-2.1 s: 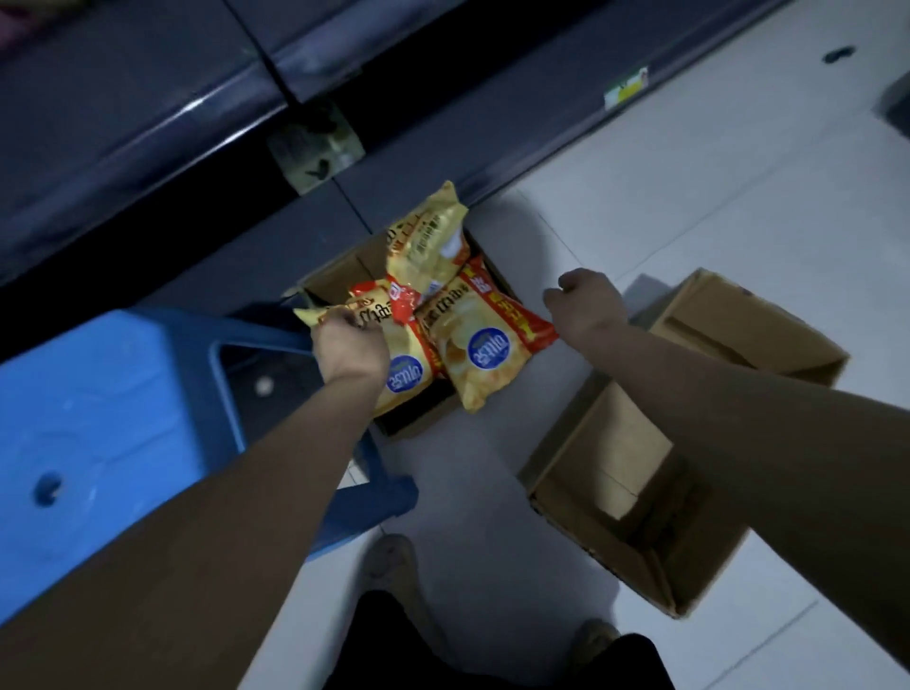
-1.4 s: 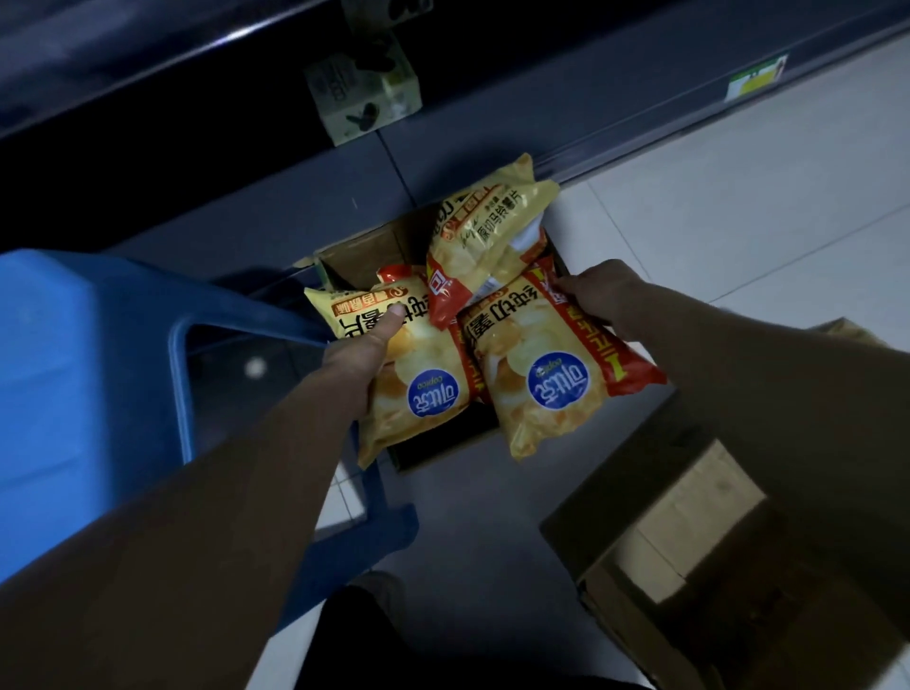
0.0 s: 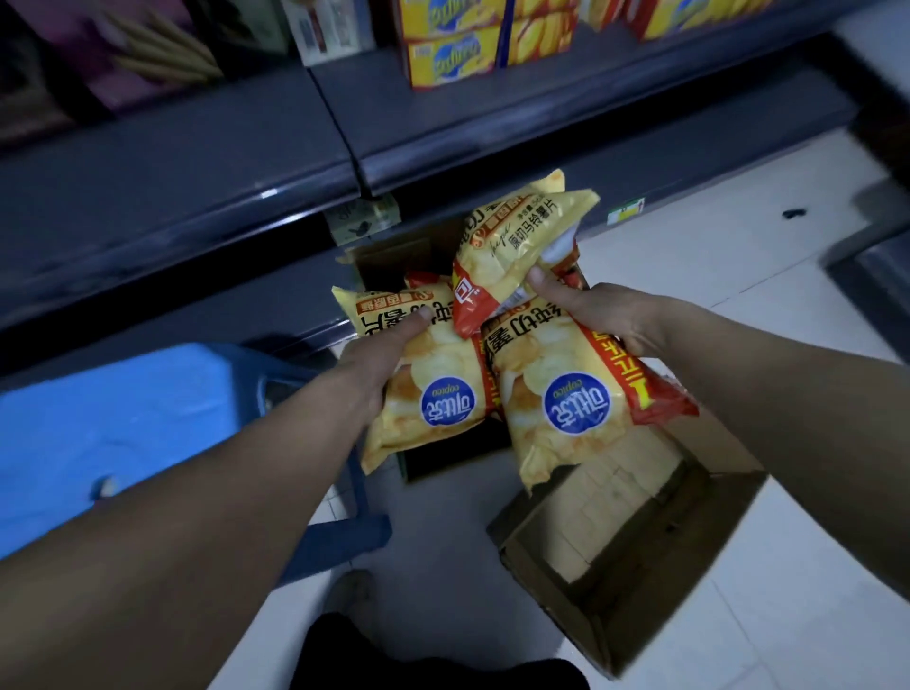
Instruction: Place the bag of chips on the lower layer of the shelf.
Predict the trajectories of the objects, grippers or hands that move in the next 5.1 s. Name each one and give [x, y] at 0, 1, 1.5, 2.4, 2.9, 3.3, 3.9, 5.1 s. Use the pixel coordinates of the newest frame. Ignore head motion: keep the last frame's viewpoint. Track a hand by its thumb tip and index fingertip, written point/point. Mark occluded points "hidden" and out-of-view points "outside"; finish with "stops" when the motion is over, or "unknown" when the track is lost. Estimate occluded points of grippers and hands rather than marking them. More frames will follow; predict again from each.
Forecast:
open cardboard box: [469, 341] outside outside [20, 404] stops
yellow chip bag: [519, 245] outside outside outside outside hidden hidden hidden
yellow chip bag: [424, 370] outside outside outside stops
yellow chip bag: [569, 384] outside [4, 529] [75, 479] stops
left hand: [441, 311]/[429, 333] outside outside outside unknown

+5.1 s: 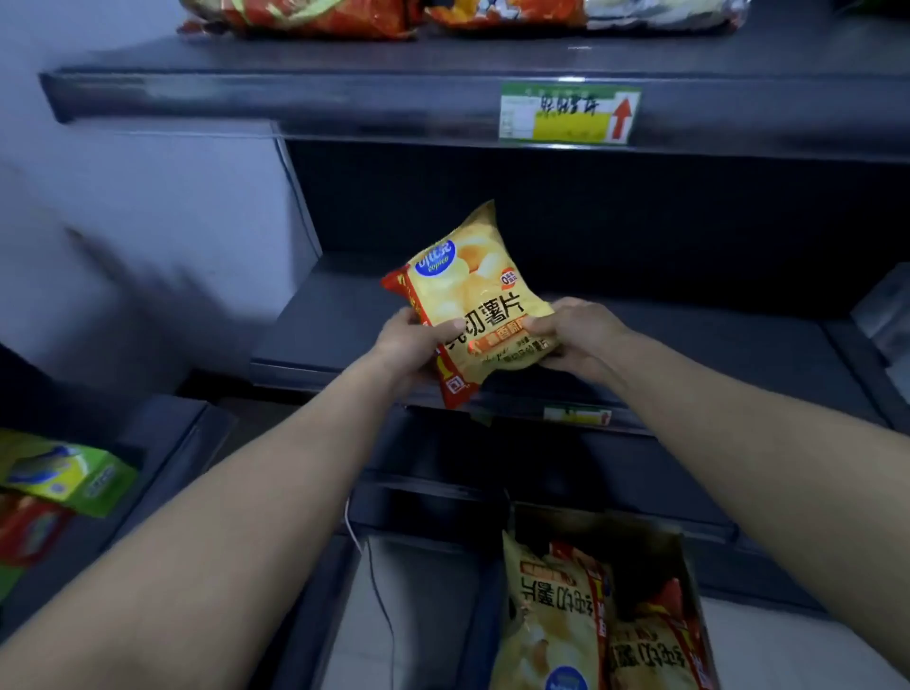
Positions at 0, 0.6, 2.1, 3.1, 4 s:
yellow chip bag: [469, 299] [512, 275] [444, 230] hidden [454, 240]
yellow chip bag: [552, 626] [552, 626] [552, 626] [535, 617] [548, 509]
left hand: [465, 327]/[444, 321] [489, 304]/[469, 274] [420, 269]/[425, 268] [549, 648]/[536, 638] [543, 472]/[545, 451]
right hand: [518, 328]/[528, 317] [520, 300]/[524, 296] [477, 285]/[483, 275] [593, 625]/[590, 603] [562, 506]/[602, 515]

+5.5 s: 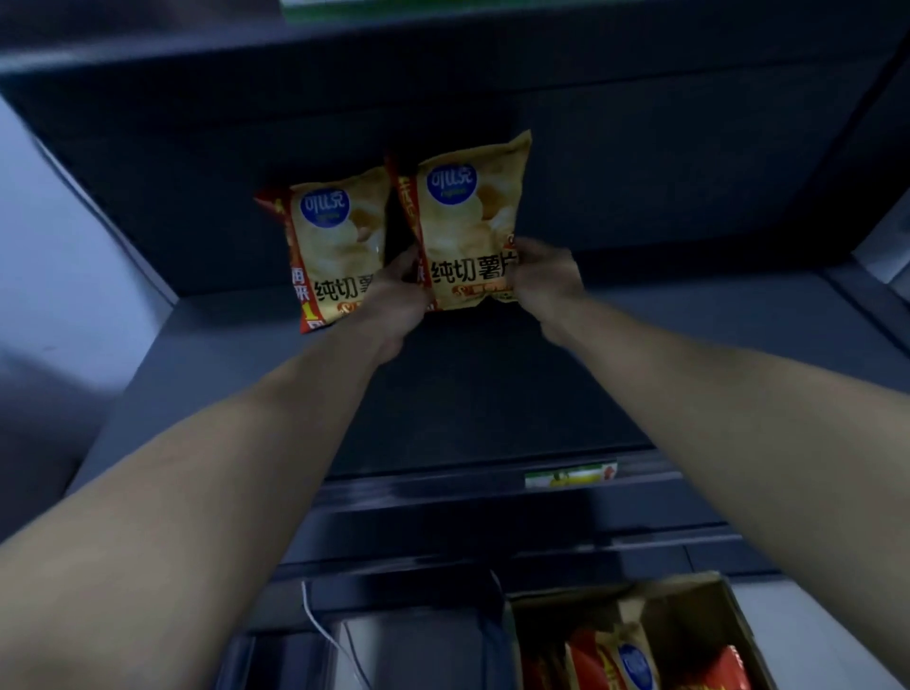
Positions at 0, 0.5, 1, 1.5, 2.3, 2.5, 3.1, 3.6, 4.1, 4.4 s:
yellow chip bag: [333, 245] [333, 245] [333, 245] [333, 245] [342, 276] [340, 274] [329, 243] [330, 242] [328, 247] [336, 257]
yellow chip bag: [464, 225] [474, 243] [483, 285] [482, 284] [466, 245] [456, 244] [468, 223] [473, 224] [472, 230] [469, 240]
left hand: [440, 301]/[418, 249] [450, 302]/[425, 255] [444, 329]/[434, 287] [444, 305]/[449, 307] [338, 301]/[304, 283] [361, 299]/[304, 283] [344, 290]/[293, 281] [348, 299]/[298, 281] [352, 319]/[272, 285] [355, 310]/[300, 288]
right hand: [499, 261]/[492, 240] [503, 288]/[500, 266] [530, 319]/[522, 297] [492, 264]/[508, 280] [495, 272]/[499, 267] [492, 274]/[493, 269] [504, 259]/[510, 253] [508, 273]/[521, 263] [506, 284]/[529, 271] [495, 295]/[510, 283]

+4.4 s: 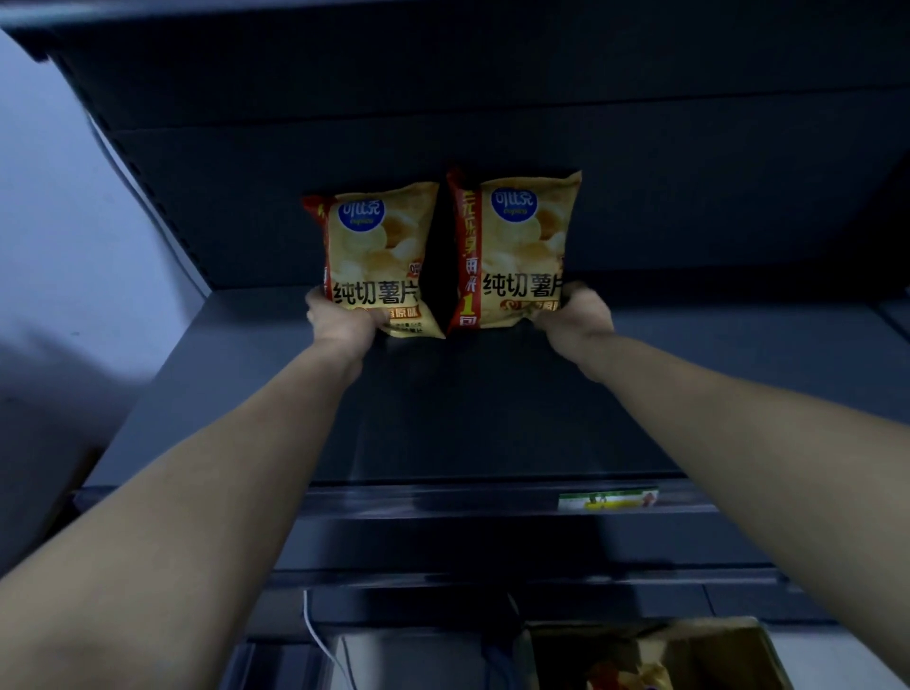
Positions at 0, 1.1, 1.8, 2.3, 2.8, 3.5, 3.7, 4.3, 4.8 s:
yellow chip bag: [374, 259] [365, 239] [366, 247] stops
yellow chip bag: [512, 249] [493, 246] [490, 274] [517, 240] [513, 238] [504, 250] stops
left hand: [389, 313]/[335, 288] [373, 303]/[338, 280] [415, 323]/[390, 311] [476, 313]/[463, 275] [467, 317]/[441, 284] [635, 569]/[640, 541] outside outside outside
right hand: [535, 307]/[550, 296] [525, 292]/[536, 291] [487, 276]/[521, 287] [525, 285]/[535, 274] [527, 295]/[566, 276] [698, 541]/[684, 507] outside outside outside

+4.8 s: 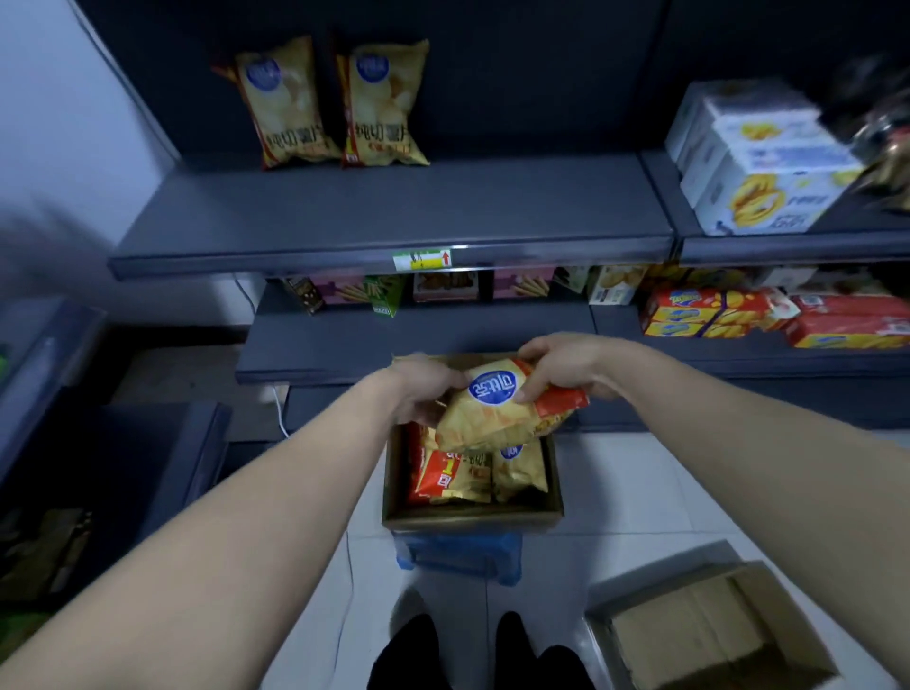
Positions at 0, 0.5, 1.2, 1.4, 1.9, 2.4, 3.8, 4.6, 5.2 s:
yellow chip bag: [500, 403] [501, 287] [496, 234] [500, 227] [487, 125] [485, 91] stops
left hand: [474, 383]/[470, 391] [448, 300]/[458, 208] [477, 248]/[475, 205] [492, 228]/[481, 203] [477, 127]/[447, 119] [464, 98]/[443, 88] [476, 132]/[459, 108] [459, 145]/[452, 129] [428, 313]/[436, 302]
right hand: [513, 405]/[513, 365] [503, 230]/[471, 221] [475, 161]/[458, 171] [483, 130]/[463, 128] [506, 152]/[540, 139] [492, 118]/[504, 106] [491, 147]/[495, 128] [495, 153]/[501, 146] [465, 307]/[473, 296]

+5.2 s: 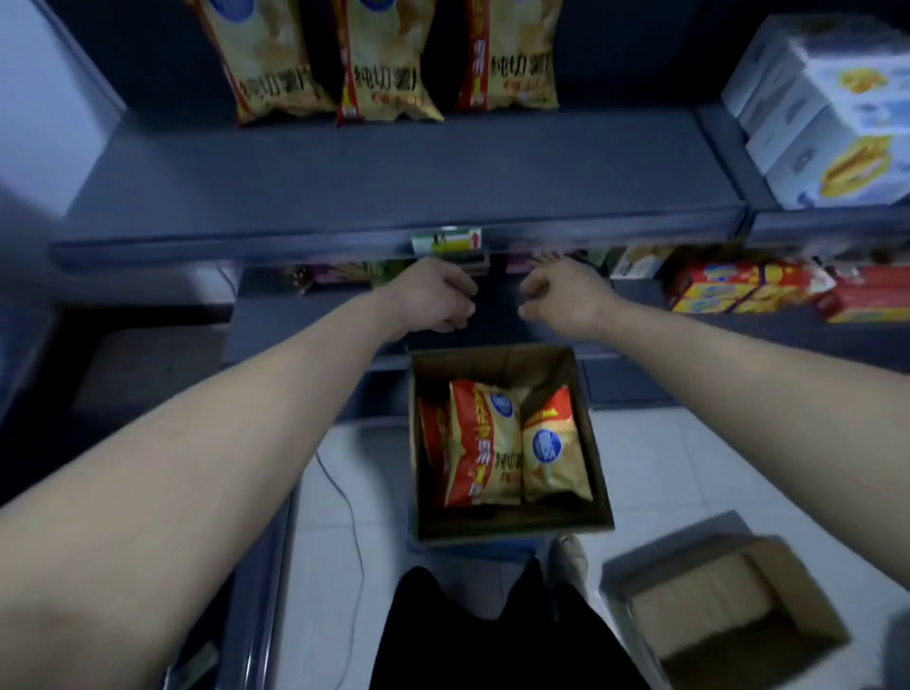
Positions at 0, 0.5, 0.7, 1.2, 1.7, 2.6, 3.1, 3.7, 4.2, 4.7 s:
yellow chip bag: [483, 444] [483, 444] [480, 432] [482, 428] [487, 371] [326, 128] [301, 123] [307, 109] [310, 120] [303, 103]
left hand: [469, 314]/[475, 298] [462, 451]/[464, 451] [479, 458]/[466, 442] [496, 476]/[467, 445] [483, 444]/[466, 401] [252, 176]/[228, 134] [219, 143]/[227, 112] [228, 132]/[224, 103] [229, 145]/[196, 109] [233, 137]/[219, 115]
right hand: [515, 306]/[519, 290] [538, 453]/[546, 461] [523, 465]/[529, 470] [525, 461]/[517, 454] [526, 436]/[517, 413] [304, 162]/[321, 100] [267, 129]/[275, 84] [269, 128]/[292, 80] [281, 140]/[305, 113] [272, 138]/[290, 111]

